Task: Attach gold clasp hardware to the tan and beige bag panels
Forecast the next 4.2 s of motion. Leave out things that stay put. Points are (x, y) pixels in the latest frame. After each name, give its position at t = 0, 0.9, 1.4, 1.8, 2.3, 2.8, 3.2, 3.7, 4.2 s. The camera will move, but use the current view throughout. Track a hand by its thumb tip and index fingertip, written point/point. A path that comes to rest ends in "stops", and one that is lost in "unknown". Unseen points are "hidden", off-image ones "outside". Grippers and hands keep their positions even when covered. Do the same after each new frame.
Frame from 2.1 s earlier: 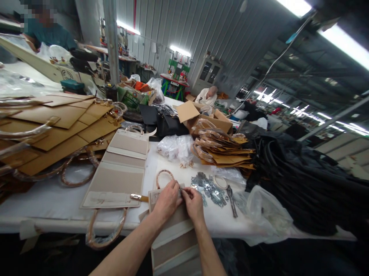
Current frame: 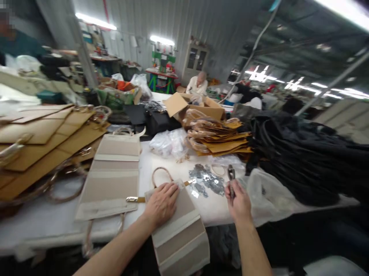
beige bag panel with handle: (179, 230) (171, 233) stops
dark metal hand tool: (232, 182) (194, 189) (186, 183) (183, 180) (183, 174) (180, 178) (186, 182) (179, 184) (186, 186)
left hand: (176, 201)/(180, 191) (176, 202)/(178, 192) (176, 201)/(178, 193) (173, 199)/(174, 187) (174, 199)/(173, 188) (174, 199)/(174, 191) stops
right hand: (229, 180)/(226, 179) (200, 177)/(198, 189) (184, 169)/(185, 182) (181, 168)/(183, 179) (180, 158)/(185, 170) (171, 165)/(177, 175) (188, 165)/(188, 176) (177, 171)/(179, 185) (186, 173)/(187, 188)

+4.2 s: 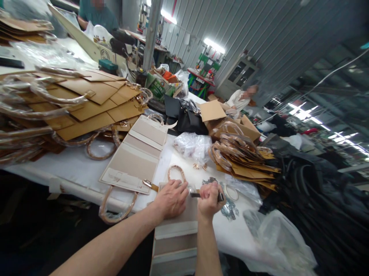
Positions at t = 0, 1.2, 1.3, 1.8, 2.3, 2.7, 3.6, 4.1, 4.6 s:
beige bag panel with handle: (177, 232) (173, 243) (170, 242) (171, 235) (175, 233) (172, 233) (175, 229) (164, 239) (170, 237)
dark metal hand tool: (207, 195) (199, 203) (194, 201) (189, 194) (188, 195) (191, 201) (173, 189) (176, 182) (170, 187)
left hand: (186, 201)/(186, 194) (164, 197)/(167, 192) (164, 198)/(167, 192) (163, 197)/(166, 191) (166, 194)/(166, 192) (165, 201)/(167, 189) (162, 198)/(165, 190) (165, 205)/(165, 189) (164, 201)/(166, 190)
right hand: (214, 183)/(209, 197) (205, 186)/(203, 201) (202, 183)/(198, 198) (197, 179)/(194, 193) (197, 180)/(192, 193) (203, 186)/(196, 199) (175, 176)/(171, 187) (183, 164)/(181, 179) (174, 169)/(172, 182)

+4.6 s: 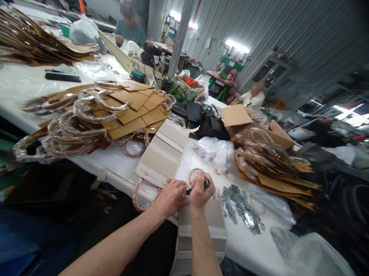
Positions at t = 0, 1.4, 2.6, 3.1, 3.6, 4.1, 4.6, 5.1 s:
beige bag panel with handle: (200, 232) (227, 237) (191, 229) stops
dark metal hand tool: (197, 187) (269, 245) hidden hidden hidden hidden hidden hidden
tan tape strip: hidden hidden hidden (84, 180) (77, 202) (48, 237) (16, 237) (29, 261)
left hand: (188, 200)/(190, 190) (192, 201)/(193, 186) (123, 226)/(125, 219) (97, 175)/(97, 178) (73, 204)/(78, 215) (10, 242)/(26, 255) outside (21, 213)/(46, 212)
right hand: (202, 171)/(199, 183) (272, 220)/(269, 237) unknown

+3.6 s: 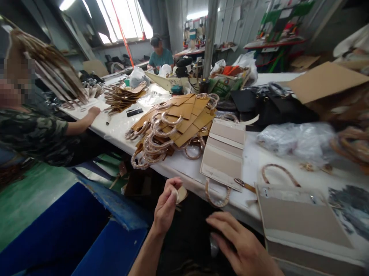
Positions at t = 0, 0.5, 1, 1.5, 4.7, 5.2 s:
beige bag panel with handle: (306, 230) (306, 230) (306, 230) (306, 230) (306, 249) (303, 246)
tan tape strip: (180, 194) (180, 212) (170, 208) (170, 226) hidden hidden
left hand: (176, 196)/(179, 204) (170, 210)/(168, 222) (150, 206)/(152, 219) (167, 195)/(175, 197) unknown
right hand: (217, 241)/(205, 225) (187, 219)/(183, 218) (179, 214)/(178, 218) (177, 232)/(178, 237) (323, 203)/(320, 206) (316, 199)/(318, 194)

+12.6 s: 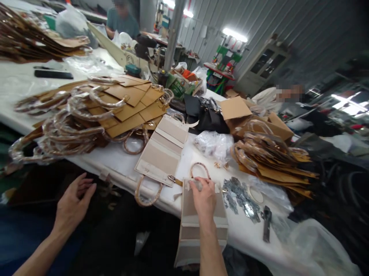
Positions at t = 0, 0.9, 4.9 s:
left hand: (97, 182)/(86, 174) (174, 227)/(177, 216) unknown
right hand: (192, 181)/(195, 179) (232, 212)/(234, 206) unknown

